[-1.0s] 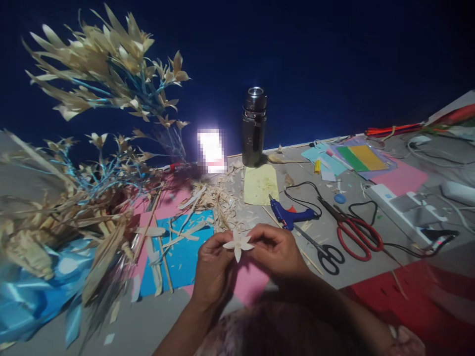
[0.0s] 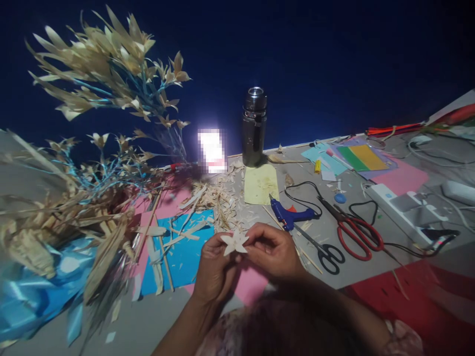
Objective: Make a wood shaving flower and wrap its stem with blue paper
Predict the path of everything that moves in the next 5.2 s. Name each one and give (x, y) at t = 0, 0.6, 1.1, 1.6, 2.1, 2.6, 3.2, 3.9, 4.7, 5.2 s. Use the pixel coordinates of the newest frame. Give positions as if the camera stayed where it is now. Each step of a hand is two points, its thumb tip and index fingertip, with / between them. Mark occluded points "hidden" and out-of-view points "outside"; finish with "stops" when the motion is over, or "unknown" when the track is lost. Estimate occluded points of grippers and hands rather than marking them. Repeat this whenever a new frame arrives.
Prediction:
pale wood shaving flower: (235, 243) (232, 237) (239, 238) (243, 244) (251, 241) (247, 243) (245, 245) (241, 244) (246, 251) (245, 249)
left hand: (243, 250)/(233, 243) (244, 244)/(238, 243) (241, 242)/(235, 253) (249, 247)/(242, 257) (252, 250)/(249, 244) (242, 245)/(244, 247) (237, 245)/(244, 252) (239, 244)/(246, 255) stops
right hand: (241, 250)/(245, 248) (245, 242)/(244, 238) (251, 241)/(246, 233) (248, 240)/(243, 227) (250, 233)/(251, 230) (247, 237)/(250, 234) (253, 234)/(251, 235) (248, 241)/(246, 241) (250, 239)/(248, 246) (247, 240)/(250, 245)

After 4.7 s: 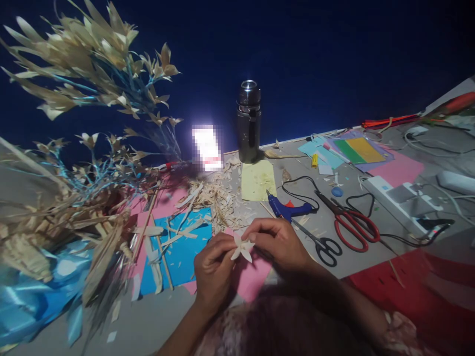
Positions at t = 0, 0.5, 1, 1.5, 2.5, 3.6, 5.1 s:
pale wood shaving flower: (243, 248) (241, 246) (248, 257) (250, 258) (245, 257) (234, 241) (236, 243)
left hand: (238, 245)/(243, 251) (241, 247)/(242, 255) (249, 254)/(249, 262) (249, 255)/(253, 267) (245, 254)/(248, 263) (235, 239)/(240, 236) (244, 243)/(250, 256)
right hand: (246, 236)/(244, 243) (243, 237)/(247, 242) (250, 247)/(250, 252) (252, 240)/(254, 249) (246, 242)/(251, 249) (259, 230)/(262, 232) (254, 241)/(257, 244)

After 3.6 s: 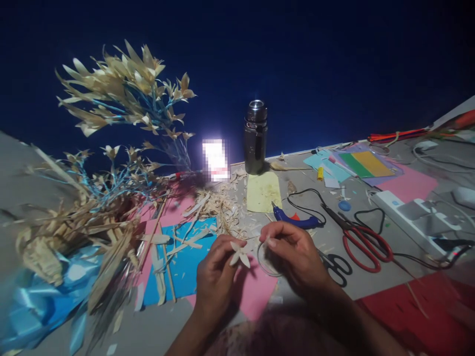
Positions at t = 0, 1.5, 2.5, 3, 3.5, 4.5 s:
pale wood shaving flower: (240, 253) (242, 255) (248, 255) (253, 262) (246, 251) (253, 258)
left hand: (241, 251)/(246, 248) (250, 256)/(256, 270) (249, 250)/(253, 259) (256, 257)/(248, 277) (251, 249)/(248, 268) (258, 255)/(258, 274)
right hand: (265, 243)/(268, 245) (260, 254)/(263, 258) (259, 254)/(257, 258) (261, 257)/(255, 263) (262, 246)/(262, 258) (256, 249)/(257, 258)

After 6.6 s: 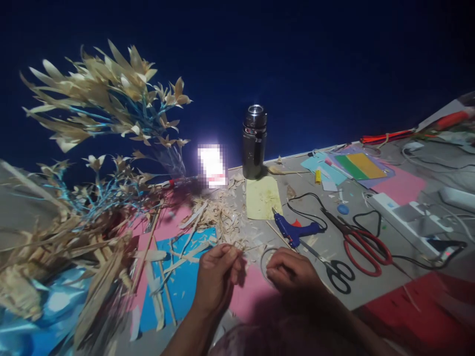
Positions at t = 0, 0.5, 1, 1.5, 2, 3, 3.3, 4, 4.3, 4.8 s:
pale wood shaving flower: (237, 247) (247, 254) (252, 266) (257, 266) (254, 275) (252, 277) (253, 280) (257, 271) (258, 273) (255, 268)
left hand: (238, 247)/(237, 262) (255, 261)/(254, 280) (251, 270)/(258, 290) (252, 277)/(264, 290) (254, 277)/(258, 292) (254, 278)/(262, 295) (255, 278)/(263, 296) (263, 276)/(267, 299) (260, 277)/(263, 291) (260, 272)/(261, 293)
right hand: (273, 268)/(272, 277) (256, 259)/(256, 262) (261, 265)/(257, 275) (269, 264)/(260, 274) (260, 271)/(259, 277) (259, 277)/(261, 283) (264, 274)/(261, 286) (267, 270)/(262, 271) (267, 269)/(264, 268) (257, 277)/(260, 274)

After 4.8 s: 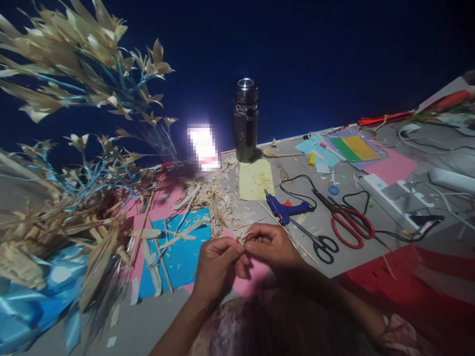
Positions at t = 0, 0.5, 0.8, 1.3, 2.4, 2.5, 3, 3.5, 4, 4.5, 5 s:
pale wood shaving flower: (242, 240) (245, 240) (240, 239) (244, 251) (243, 253) (238, 251) (243, 246) (241, 244) (227, 243) (220, 235) (216, 231)
left hand: (247, 243)/(247, 261) (249, 246)/(240, 263) (248, 247)/(247, 258) (243, 250)/(242, 260) (244, 253)/(241, 258) (242, 250)/(239, 256) (246, 250)/(241, 252) (246, 246)/(241, 250) (219, 243)/(221, 245) (219, 235)/(217, 236) (226, 236)/(219, 236)
right hand: (244, 247)/(247, 245) (243, 251)/(247, 248) (242, 248)/(245, 246) (243, 260)/(248, 256) (244, 256)/(249, 250) (247, 249)/(249, 250) (241, 254)/(248, 249) (244, 249)/(247, 248) (276, 246)/(271, 249) (296, 265)/(290, 265) (297, 266)/(291, 265)

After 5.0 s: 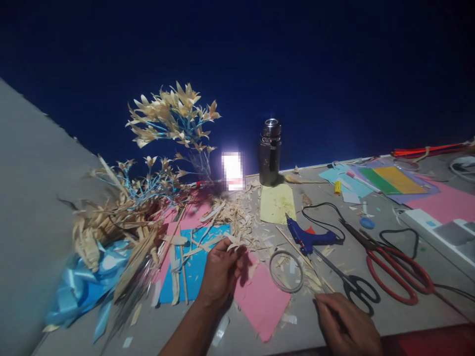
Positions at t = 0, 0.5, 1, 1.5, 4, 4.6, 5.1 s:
pale wood shaving flower: (237, 242) (238, 242) (238, 242) (238, 244) (243, 230) (247, 241) (254, 245)
left hand: (246, 247)/(239, 249) (247, 247)/(240, 252) (244, 249)/(237, 247) (243, 252)/(236, 252) (248, 248)/(239, 231) (260, 259)/(240, 238) (255, 256)/(242, 243)
right hand: (322, 304)/(315, 301) (325, 304)/(320, 302) (326, 305)/(319, 301) (326, 305)/(320, 301) (270, 264)/(274, 281) (258, 257)/(269, 285) (256, 262)/(266, 284)

